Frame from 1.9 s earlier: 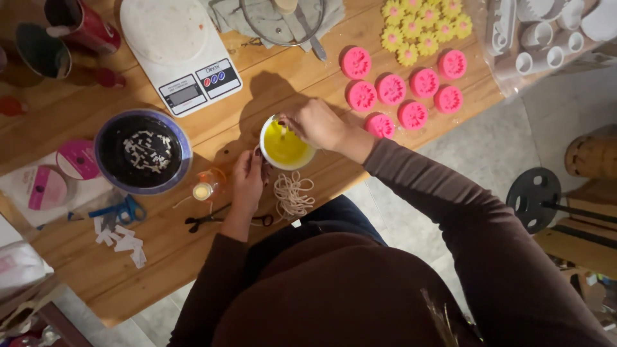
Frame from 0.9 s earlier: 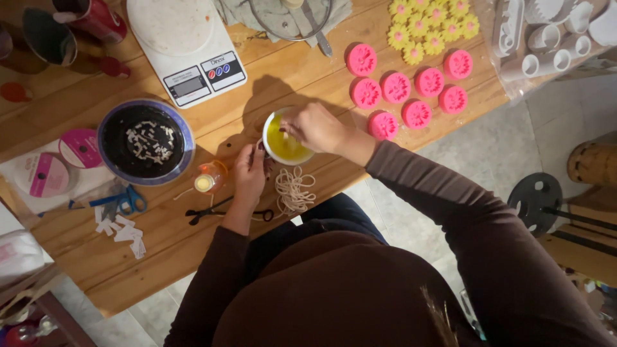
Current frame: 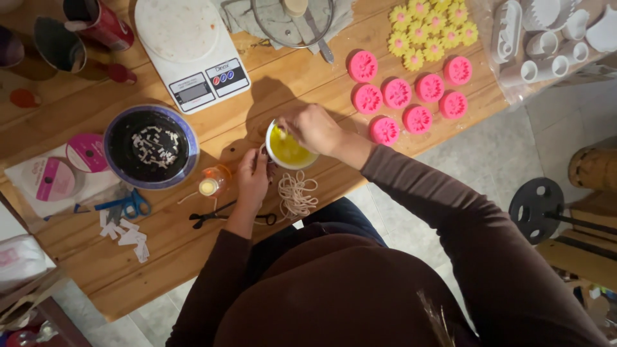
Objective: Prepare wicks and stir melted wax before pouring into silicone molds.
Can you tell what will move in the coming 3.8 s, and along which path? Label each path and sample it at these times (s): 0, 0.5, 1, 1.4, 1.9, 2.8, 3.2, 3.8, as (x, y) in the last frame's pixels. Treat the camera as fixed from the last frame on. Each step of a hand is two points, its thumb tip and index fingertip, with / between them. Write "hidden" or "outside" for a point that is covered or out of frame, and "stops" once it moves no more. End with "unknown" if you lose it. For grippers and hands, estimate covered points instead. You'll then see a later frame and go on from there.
thin stirring stick: (282, 133) (280, 134) (285, 120) (279, 136) (287, 121) (298, 136) (299, 134) (303, 134)
right hand: (283, 120)/(287, 122) (284, 124)/(281, 122) (295, 118)/(291, 115) (287, 138)/(282, 137) (295, 122)/(287, 120) (300, 129)/(297, 128) (302, 131)/(299, 127) (304, 129)/(302, 126)

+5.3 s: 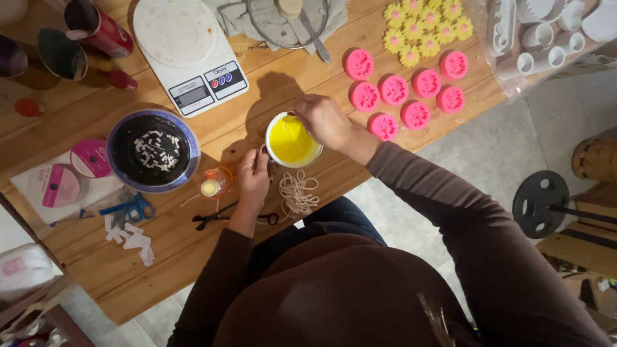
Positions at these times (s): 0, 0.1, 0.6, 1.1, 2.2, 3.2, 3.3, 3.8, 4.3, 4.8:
thin stirring stick: (287, 120) (290, 128) (296, 141) (299, 121) (304, 153) (322, 139) (319, 152) (318, 160) (317, 154) (302, 136)
left hand: (264, 152)/(271, 156) (263, 152)/(271, 155) (263, 152)/(270, 157) (263, 154)/(269, 159) (273, 160)/(277, 162) (277, 167)/(281, 166) (277, 167)/(281, 166) (279, 167)/(281, 166) (277, 166)/(281, 166) (265, 161)/(272, 163)
right hand: (297, 118)/(294, 114) (302, 123)/(294, 118) (301, 134)/(296, 131) (305, 124)/(302, 120) (312, 156)/(309, 148) (331, 148)/(331, 137) (324, 163)/(324, 151) (323, 168)/(323, 159) (322, 162)/(320, 158) (309, 146)/(306, 137)

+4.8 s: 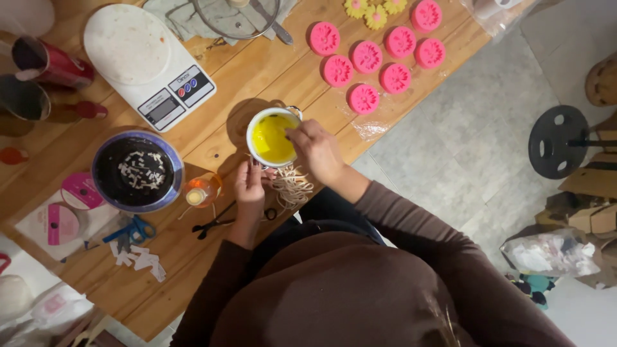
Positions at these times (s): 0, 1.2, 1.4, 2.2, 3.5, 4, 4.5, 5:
thin stirring stick: (283, 133) (268, 129) (278, 156) hidden (275, 134) (265, 144) (269, 139) (273, 134)
right hand: (292, 142)/(287, 133) (278, 138)/(272, 131) (285, 160)/(278, 156) (283, 164)/(272, 159) (279, 136)/(272, 131) (274, 152)/(266, 151) (281, 161)/(275, 160) (280, 138)/(275, 133)

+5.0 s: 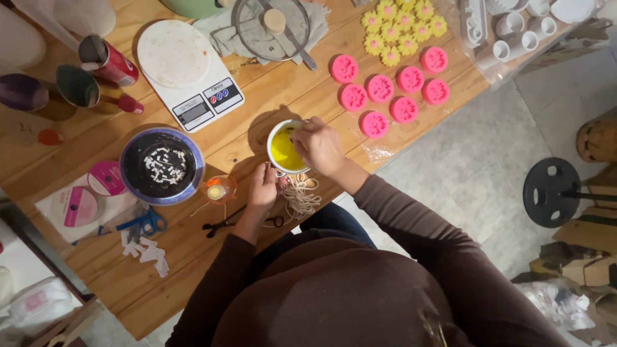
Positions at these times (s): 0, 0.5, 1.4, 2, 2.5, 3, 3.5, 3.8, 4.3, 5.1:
thin stirring stick: (290, 138) (280, 146) hidden hidden (282, 151) (287, 145) (295, 143) (301, 164) (305, 157) (300, 157)
right hand: (296, 142)/(292, 137) (291, 154)/(283, 150) (304, 163)/(298, 163) (299, 166)/(290, 159) (295, 162)/(286, 154) (300, 156)/(291, 145) (306, 148)/(300, 141) (311, 174)/(303, 163) (312, 171)/(306, 157) (309, 169)/(301, 158)

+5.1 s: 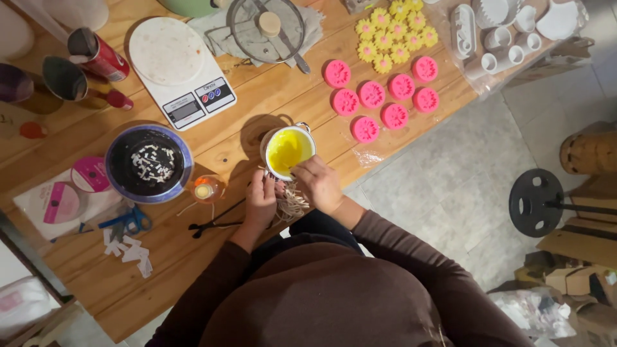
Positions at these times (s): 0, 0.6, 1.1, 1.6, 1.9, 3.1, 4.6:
thin stirring stick: (290, 167) (297, 144) (293, 164) (303, 167) (309, 150) (310, 155) (309, 161)
right hand: (299, 179)/(292, 168) (306, 158)/(299, 150) (305, 166)/(297, 159) (307, 175)/(304, 169) (317, 155)/(316, 148) (319, 158)/(317, 150) (315, 169)/(313, 163)

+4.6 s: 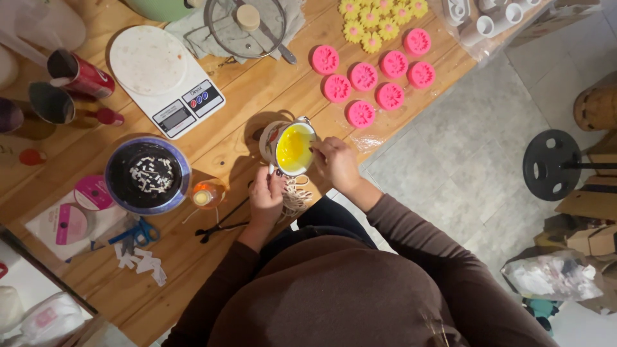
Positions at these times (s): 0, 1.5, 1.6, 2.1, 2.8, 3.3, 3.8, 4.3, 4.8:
white enamel pot of yellow wax: (292, 147) (291, 146) (289, 148) (287, 147) (287, 144) (283, 143) (286, 137) (294, 139) (304, 141)
thin stirring stick: (308, 147) (304, 144) (304, 144) (304, 144) (303, 153) (301, 144) (319, 129) (322, 136) (319, 138)
left hand: (275, 173)/(276, 173) (273, 173)/(275, 174) (273, 172)/(275, 173) (272, 173)/(274, 173) (272, 173)/(274, 172) (264, 169)/(266, 169) (259, 164)/(260, 161) (265, 166)/(267, 162) (269, 161)/(270, 156)
right hand: (315, 155)/(312, 149) (337, 131)/(304, 138) (338, 132)/(300, 141) (322, 139)/(314, 131) (312, 153)/(312, 151) (310, 145)/(311, 137) (332, 137)/(334, 134) (335, 145)/(337, 142) (335, 129)/(352, 99)

